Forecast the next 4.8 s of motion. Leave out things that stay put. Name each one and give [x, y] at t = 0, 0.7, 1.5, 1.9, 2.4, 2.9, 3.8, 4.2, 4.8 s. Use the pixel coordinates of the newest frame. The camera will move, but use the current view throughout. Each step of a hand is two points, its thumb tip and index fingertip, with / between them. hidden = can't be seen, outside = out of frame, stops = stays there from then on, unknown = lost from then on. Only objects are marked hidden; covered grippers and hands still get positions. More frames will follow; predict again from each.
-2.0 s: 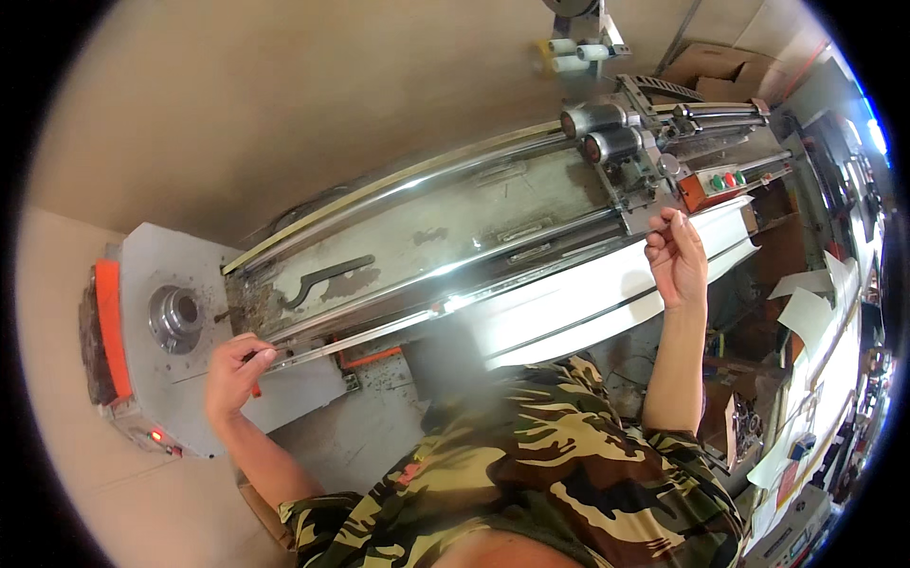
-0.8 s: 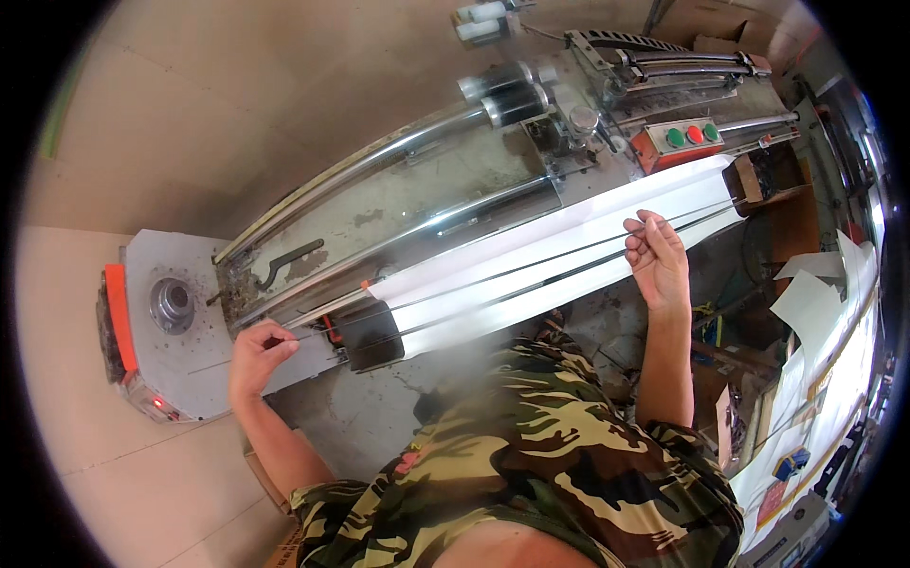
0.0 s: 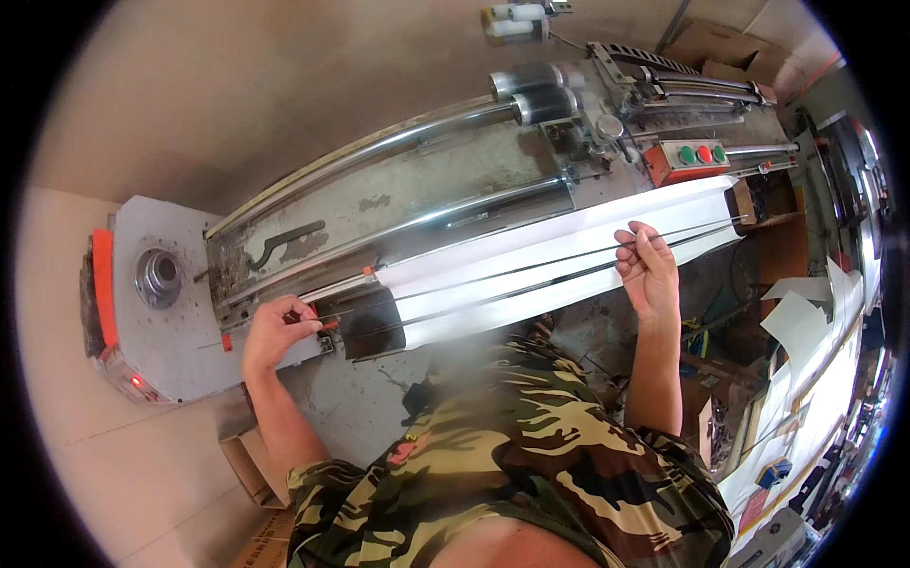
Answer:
thin dark rod: [498, 275] [547, 285] [586, 261] [606, 256] [671, 245] [712, 232] hidden hidden hidden
thin dark rod: hidden hidden hidden hidden [839, 353] [839, 353] [860, 355] [855, 296] [773, 104]
left hand: [315, 329]/[305, 325] [458, 301]/[451, 301] [502, 286]/[496, 276] [515, 288]/[502, 281] [508, 292]/[496, 283] [604, 254]/[594, 241] [743, 222]/[740, 213] [776, 188]/[782, 169] [702, 144]/[691, 137]
right hand: [640, 232]/[629, 224] [598, 292]/[592, 290] [643, 324]/[634, 324] [697, 301]/[687, 301] [742, 211]/[740, 209] [753, 212]/[752, 210] [858, 372]/[855, 376] unknown

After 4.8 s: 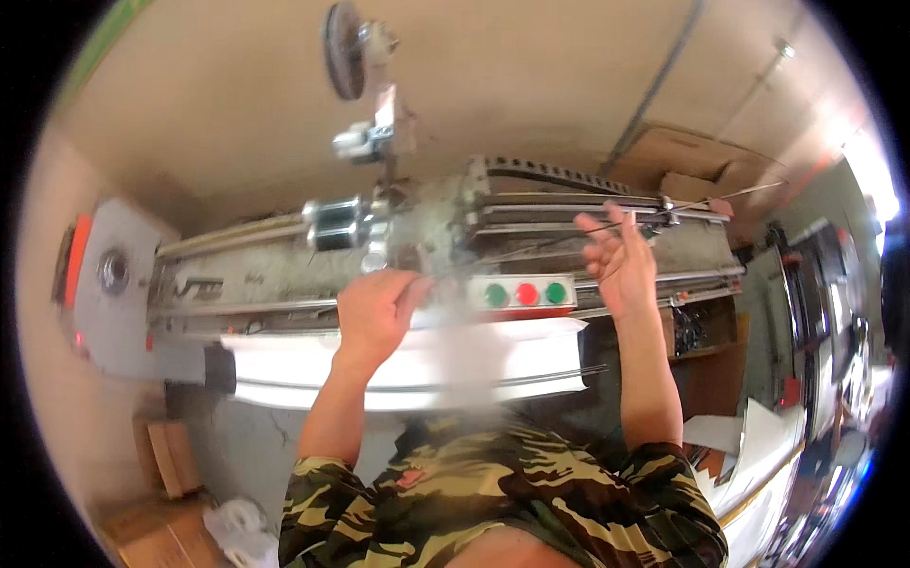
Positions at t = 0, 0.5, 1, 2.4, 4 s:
thin dark rod: [604, 229] [427, 303] [384, 330] [375, 364] [369, 374]
thin clear tape strip: hidden hidden [375, 164] [394, 189] [379, 180]
left hand: [429, 289]/[419, 281] [330, 335]/[323, 333] [347, 171]/[339, 147] [375, 207]/[378, 208] [361, 168]/[364, 167]
right hand: [627, 222]/[606, 214] [458, 305]/[461, 290] [378, 333]/[393, 324] [359, 368]/[375, 364] [356, 376]/[369, 370]

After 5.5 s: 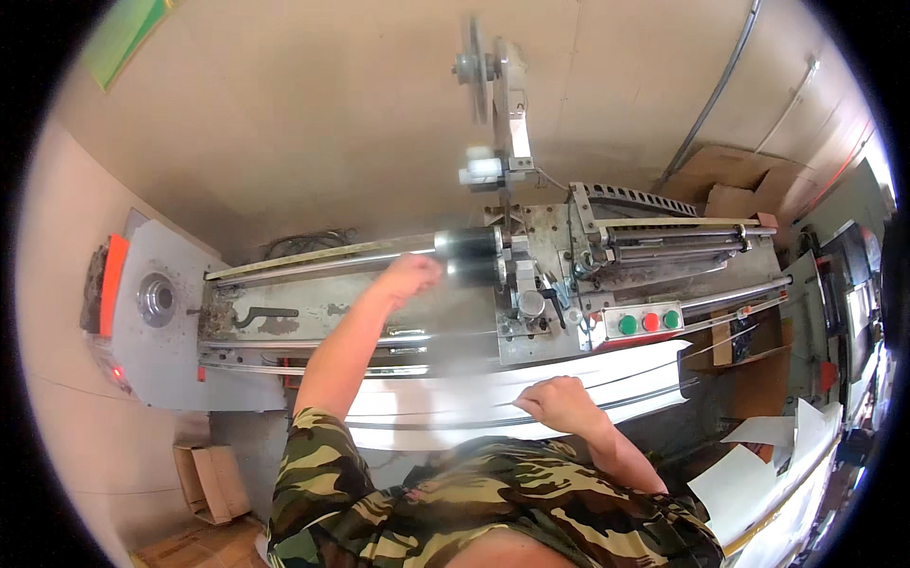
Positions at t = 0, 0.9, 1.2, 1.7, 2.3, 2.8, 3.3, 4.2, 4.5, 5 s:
thin dark rod: [526, 402] [547, 274] [538, 256] [534, 243] [544, 240] [546, 240] [557, 246] [542, 251] [495, 254] [478, 249]
sliding metal carriage with rollers: [536, 277] [536, 277] [536, 277] [536, 277] [536, 277] [536, 277] [536, 277] [536, 277] [495, 285] [486, 276]
thin clear tape strip: [505, 213] [514, 210] [518, 206] [521, 204] [529, 201] [540, 200] [533, 200] [502, 211] [445, 201] [445, 201]
left hand: [442, 270]/[440, 277] [480, 257]/[477, 260] [486, 254]/[481, 256] [480, 259]/[475, 258] [474, 255]/[465, 250] [483, 247]/[480, 251] [477, 255]/[478, 240] [469, 258]/[467, 237] [449, 281]/[446, 267] [436, 266]/[437, 255]
right hand: [522, 401]/[527, 402] [554, 278]/[559, 281] [535, 262]/[536, 262] [531, 251]/[535, 248] [534, 251]/[535, 249] [535, 247]/[537, 243] [645, 317]/[667, 294] [547, 252]/[551, 250] [527, 256]/[538, 254] [536, 260]/[534, 223]

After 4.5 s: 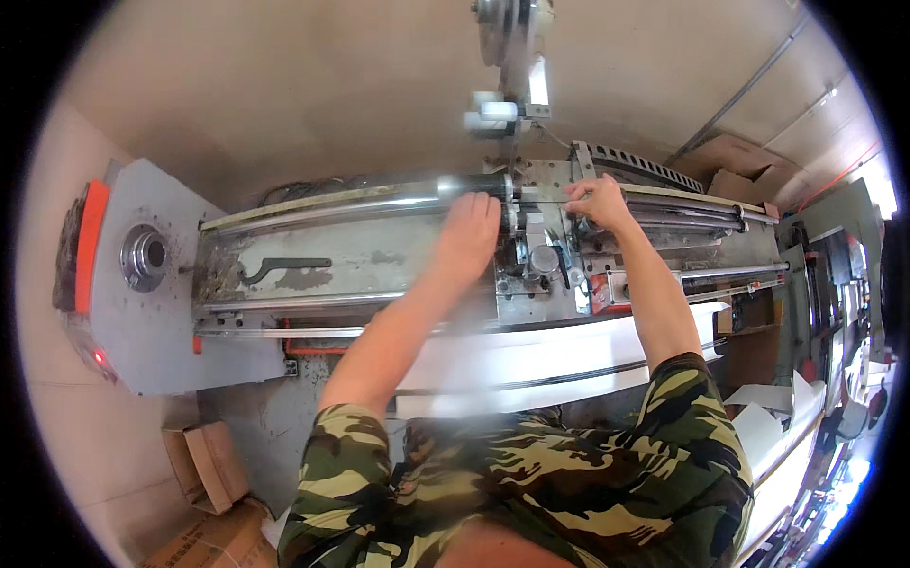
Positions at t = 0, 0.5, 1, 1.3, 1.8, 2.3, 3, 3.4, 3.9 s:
thin dark rod: [547, 202] [548, 191] [514, 187] [479, 186] [447, 190] [456, 189] [471, 195] [484, 200] [481, 184]
sliding metal carriage with rollers: [540, 234] [538, 223] [506, 220] [521, 215] [512, 220] [513, 221] [501, 224] [516, 226] [516, 227]
left hand: [493, 228]/[492, 212] [486, 210]/[489, 197] [427, 209]/[432, 187] [407, 222]/[382, 188] [261, 199]/[270, 202] [254, 207]/[260, 211] [434, 220]/[435, 201] [453, 223]/[450, 210] [430, 227]/[439, 188]
right hand: [567, 208]/[578, 207] [587, 211]/[588, 173] [573, 310]/[565, 287] [492, 267]/[481, 241] [479, 253]/[473, 237] [484, 256]/[477, 242] [464, 278]/[456, 252] [474, 271]/[473, 262] [585, 334]/[598, 282]

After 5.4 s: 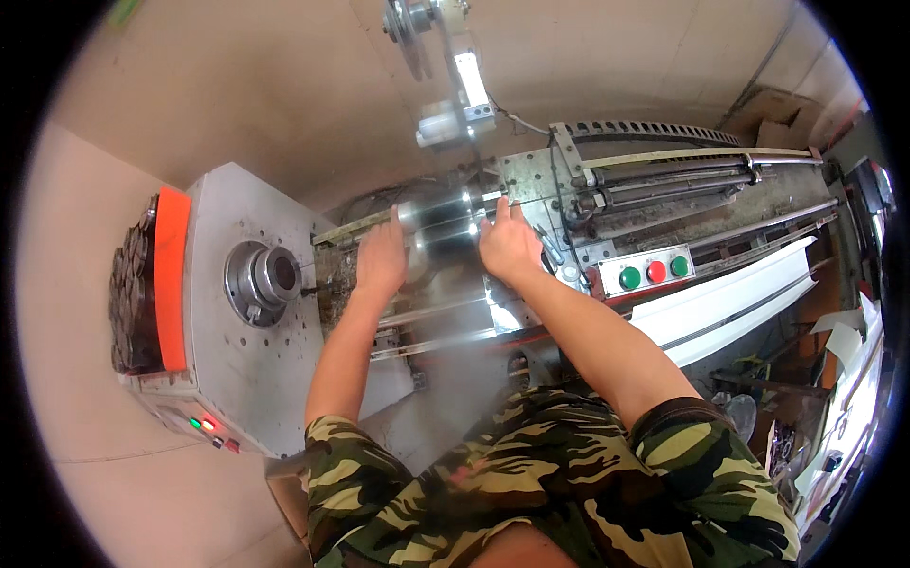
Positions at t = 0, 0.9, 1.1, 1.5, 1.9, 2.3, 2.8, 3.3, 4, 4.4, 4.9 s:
sliding metal carriage with rollers: [509, 234] [510, 237] [512, 231] [521, 226] [528, 226] [530, 226] [534, 223] [537, 223] [543, 225] stops
left hand: [397, 248]/[391, 207] [400, 241]/[397, 207] [401, 242]/[399, 207] [407, 240]/[404, 208] [411, 238]/[410, 205] [414, 237]/[413, 203] [422, 235]/[417, 204] [424, 234]/[421, 202] [431, 234]/[429, 200] stops
right hand: [486, 222]/[509, 199] [487, 222]/[509, 199] [488, 222]/[511, 199] [491, 221]/[513, 200] [501, 218]/[515, 199] [502, 215]/[519, 200] [502, 216]/[522, 196] [506, 214]/[526, 193] [516, 211]/[537, 191] stops

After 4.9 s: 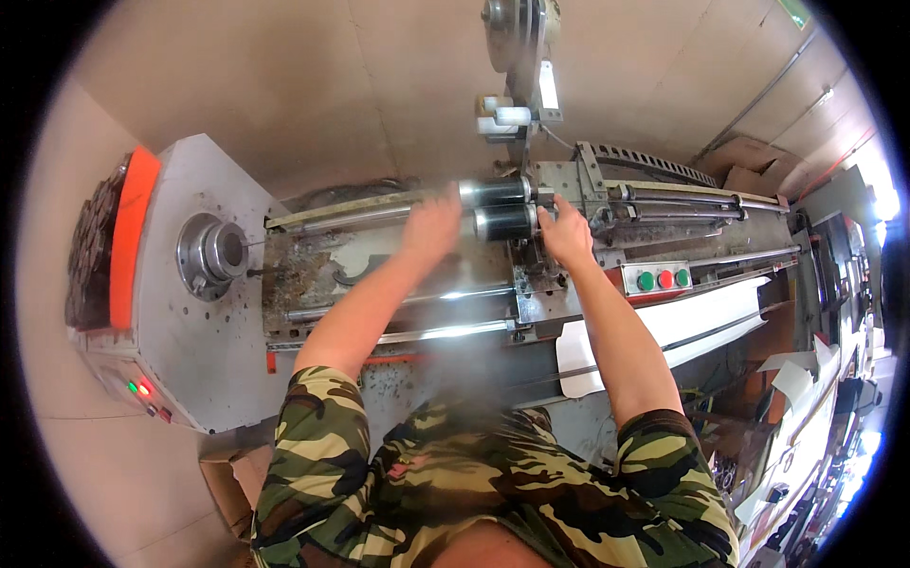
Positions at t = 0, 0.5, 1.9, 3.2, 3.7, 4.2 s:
right hand: [541, 210]/[559, 196] [528, 211]/[541, 199] [529, 217]/[537, 203] stops

